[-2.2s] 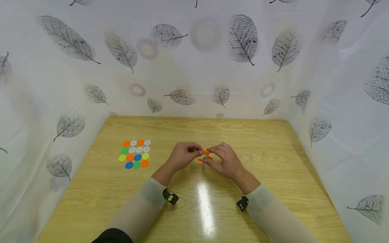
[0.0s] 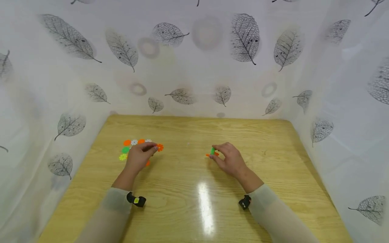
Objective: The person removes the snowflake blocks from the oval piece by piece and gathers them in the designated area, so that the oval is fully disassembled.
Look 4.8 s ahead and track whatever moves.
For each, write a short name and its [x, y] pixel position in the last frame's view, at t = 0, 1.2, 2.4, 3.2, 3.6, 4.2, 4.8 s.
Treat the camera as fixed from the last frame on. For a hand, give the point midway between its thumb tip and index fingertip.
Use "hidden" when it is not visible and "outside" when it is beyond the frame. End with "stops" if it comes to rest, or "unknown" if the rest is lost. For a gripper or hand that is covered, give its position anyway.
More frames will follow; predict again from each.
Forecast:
orange snowflake block: [160, 147] [126, 158] [122, 165] stops
left hand: [157, 147] [121, 158] [116, 165] [137, 151] [160, 145] [191, 150] [202, 155]
right hand: [211, 153] [210, 153] [210, 153] [210, 153] [210, 153] [206, 152] [203, 155]

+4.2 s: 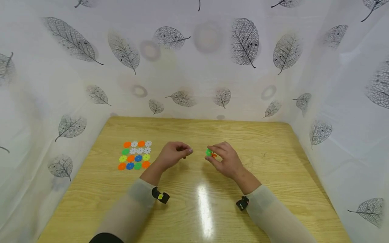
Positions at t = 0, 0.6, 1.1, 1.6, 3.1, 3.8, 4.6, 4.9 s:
green snowflake block: [209, 153] [205, 155] [201, 153] [200, 153] [151, 163] [137, 174] stops
left hand: [192, 152] [203, 157] [198, 155] [196, 155] [147, 164] [133, 173] [132, 175] [133, 171]

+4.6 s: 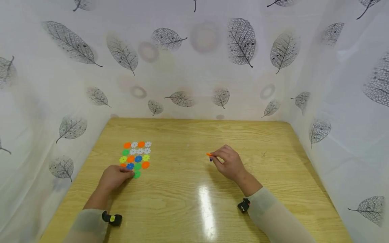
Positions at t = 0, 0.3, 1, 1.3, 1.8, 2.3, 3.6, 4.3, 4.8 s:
orange snowflake block: [210, 155] [210, 155] [209, 154] [208, 154] [205, 154] [202, 154] [198, 155] [197, 157] [177, 151]
dark blue snowflake block: [211, 159] [211, 159] [210, 158] [210, 159] [207, 158] [204, 159] [204, 158] [202, 160] [211, 158]
left hand: [131, 175] [133, 171] [162, 156] [175, 153] [190, 154] [200, 154] [197, 156] [194, 158] [175, 152]
right hand: [210, 158] [210, 158] [209, 157] [208, 157] [206, 155] [204, 157] [201, 159] [199, 161] [209, 160]

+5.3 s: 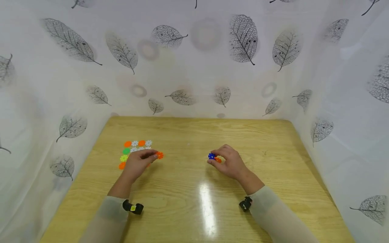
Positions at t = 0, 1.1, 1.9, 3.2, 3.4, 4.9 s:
orange snowflake block: [160, 155] [130, 171] [128, 174] hidden hidden [129, 174]
dark blue snowflake block: [211, 156] [211, 156] [209, 157] [206, 157] [206, 156] [201, 157]
orange snowflake block: [218, 159] [217, 160] [216, 160] [212, 159] [213, 158] [207, 159]
left hand: [158, 155] [126, 170] [123, 174] [159, 156] [172, 152] [199, 157]
right hand: [209, 159] [208, 159] [206, 160] [203, 159] [203, 158] [198, 159]

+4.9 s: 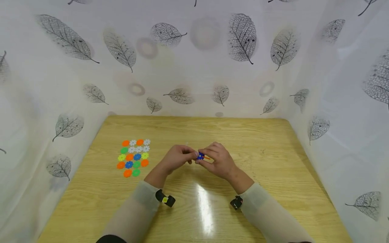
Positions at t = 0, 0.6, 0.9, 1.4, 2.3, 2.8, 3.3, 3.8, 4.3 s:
dark blue snowflake block: [200, 156] [196, 155] [195, 156] [175, 151] [137, 159] [118, 170] [117, 174] stops
orange snowflake block: [207, 157] [203, 157] [201, 156] [210, 152] [180, 158] [157, 166] [149, 171] [145, 171] [145, 171]
left hand: [198, 156] [194, 155] [192, 155] [173, 152] [133, 160] [114, 169] [113, 172] stops
right hand: [197, 158] [201, 158] [201, 159] [209, 154] [181, 159] [157, 164] [149, 169] stops

